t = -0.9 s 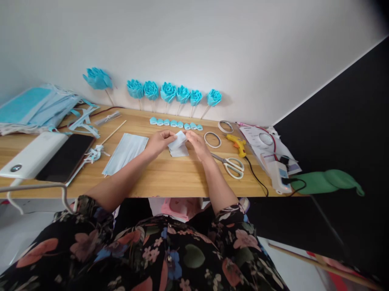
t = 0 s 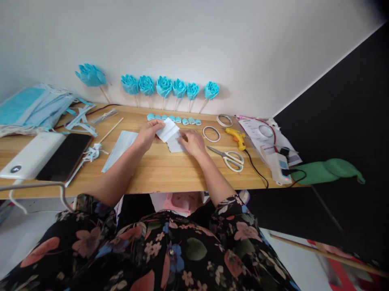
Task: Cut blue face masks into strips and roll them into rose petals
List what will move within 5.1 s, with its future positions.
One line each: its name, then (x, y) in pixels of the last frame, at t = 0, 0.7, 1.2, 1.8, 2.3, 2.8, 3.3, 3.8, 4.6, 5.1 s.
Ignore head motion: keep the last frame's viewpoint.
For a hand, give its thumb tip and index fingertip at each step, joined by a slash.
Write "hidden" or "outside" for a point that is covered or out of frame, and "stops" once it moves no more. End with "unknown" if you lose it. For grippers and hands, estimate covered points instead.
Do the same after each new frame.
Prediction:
blue and white cut mask piece: (168, 129) (183, 130) (170, 128) (173, 129) (177, 132) (177, 131) (179, 134) (181, 133) (174, 127) (176, 127)
left hand: (166, 124)/(163, 127) (175, 128)/(175, 131) (168, 122)/(168, 123) (174, 134)/(175, 133) (178, 133)/(178, 136) (179, 130)/(174, 131) (177, 131)/(175, 136) (179, 132)/(175, 134) (171, 125)/(170, 127) (174, 127)/(171, 129)
right hand: (179, 138)/(178, 135) (188, 126)/(190, 119) (188, 125)/(186, 115) (183, 130)/(184, 134) (185, 127)/(186, 128) (185, 127)/(187, 125) (185, 127)/(185, 132) (176, 135)/(178, 133) (183, 129)/(181, 126) (179, 132)/(180, 132)

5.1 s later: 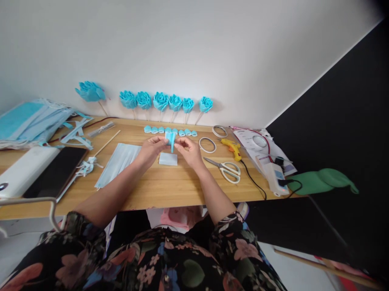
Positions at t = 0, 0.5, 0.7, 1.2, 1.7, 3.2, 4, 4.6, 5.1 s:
blue and white cut mask piece: (172, 140) (173, 140) (168, 137) (175, 142) (172, 143) (175, 146) (173, 144) (171, 140) (163, 136)
left hand: (169, 140)/(167, 142) (168, 140)/(166, 142) (165, 136)/(161, 140) (171, 141)/(168, 142) (170, 140)/(167, 141) (172, 144)/(169, 146) (170, 140)/(167, 142) (174, 142)/(168, 137) (165, 136)/(162, 135)
right hand: (175, 145)/(175, 145) (177, 143)/(179, 145) (178, 141)/(180, 144) (175, 144)/(175, 144) (175, 145)/(178, 148) (178, 140)/(179, 143) (175, 145)/(178, 148) (175, 143)/(177, 148) (214, 158)/(211, 159)

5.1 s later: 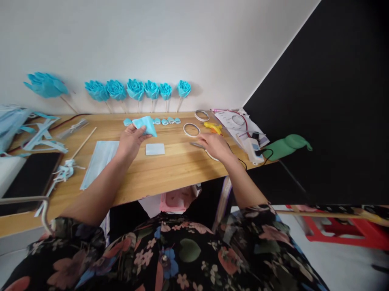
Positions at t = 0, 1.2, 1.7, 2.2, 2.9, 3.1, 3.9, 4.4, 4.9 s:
white-handled scissors: (207, 150) (169, 155) (168, 152) (165, 150) (166, 156) (167, 155) (162, 157) (163, 157) (166, 156)
blue and white cut mask piece: (145, 125) (146, 126) (150, 128) (152, 130) (151, 130) (151, 130) (145, 128) (148, 128) (151, 131)
left hand: (147, 125)/(144, 125) (147, 127)/(146, 121) (153, 128)/(149, 126) (155, 130)/(152, 127) (155, 130)/(151, 124) (154, 130)/(152, 127) (151, 129)/(148, 129) (153, 131)/(151, 129) (155, 133)/(155, 130)
right hand: (199, 140)/(197, 142) (172, 152)/(159, 156) (171, 147)/(157, 152) (172, 142)/(158, 151) (169, 147)/(155, 152) (167, 149)/(156, 152) (167, 154)/(153, 155) (169, 154)/(154, 155) (170, 152)/(158, 147)

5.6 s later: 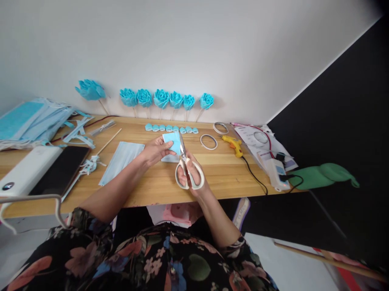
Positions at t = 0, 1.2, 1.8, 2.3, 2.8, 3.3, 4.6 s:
white-handled scissors: (187, 162) (181, 166) (183, 166) (184, 164) (184, 162) (201, 156) (227, 167)
left hand: (175, 143)/(175, 140) (170, 136)/(169, 138) (171, 139)/(171, 140) (177, 146)/(177, 149) (177, 144)/(176, 147) (173, 138)/(170, 140) (176, 141)/(175, 147)
right hand: (188, 158)/(180, 150) (185, 164)/(175, 156) (186, 165)/(176, 155) (187, 161)/(176, 153) (186, 157)/(181, 158) (192, 160)/(195, 138) (191, 131)/(192, 131)

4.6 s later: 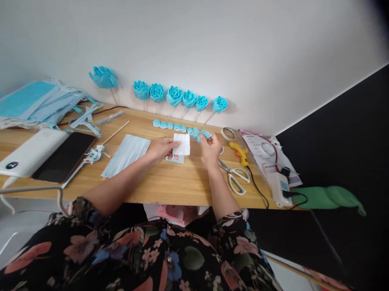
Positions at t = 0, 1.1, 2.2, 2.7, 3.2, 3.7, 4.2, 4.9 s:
blue and white cut mask piece: (182, 144) (183, 149) (184, 149) (184, 152) (193, 143) (180, 147) (184, 150) (183, 142)
left hand: (184, 142)/(181, 147) (186, 142)/(180, 150) (186, 141)/(182, 150) (182, 146)/(182, 149) (174, 152)/(174, 150) (179, 141)/(175, 140) (184, 141)/(184, 137) (181, 144)/(178, 140)
right hand: (200, 134)/(201, 134) (187, 141)/(186, 143) (188, 140)/(187, 138) (187, 143)/(187, 144) (198, 135)/(200, 138) (186, 146)/(188, 146) (187, 141)/(187, 140) (184, 146)/(183, 133)

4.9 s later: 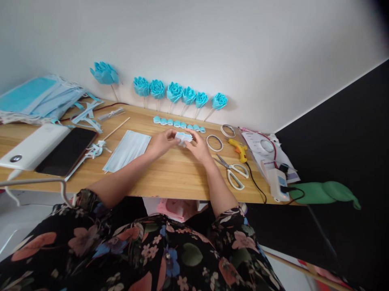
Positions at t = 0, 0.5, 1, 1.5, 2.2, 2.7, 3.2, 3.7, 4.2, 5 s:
blue and white cut mask piece: (184, 138) (184, 142) (182, 144) (180, 146) (185, 142) (180, 140) (178, 144) (183, 140) stops
right hand: (184, 142)/(183, 130) (183, 145)/(181, 133) (185, 137)/(184, 134) (185, 139)/(185, 139) (181, 143)/(183, 131) (184, 141)/(184, 140) (183, 139)/(181, 134) (188, 136)/(189, 141) (184, 137)/(186, 139) (187, 137)/(189, 137)

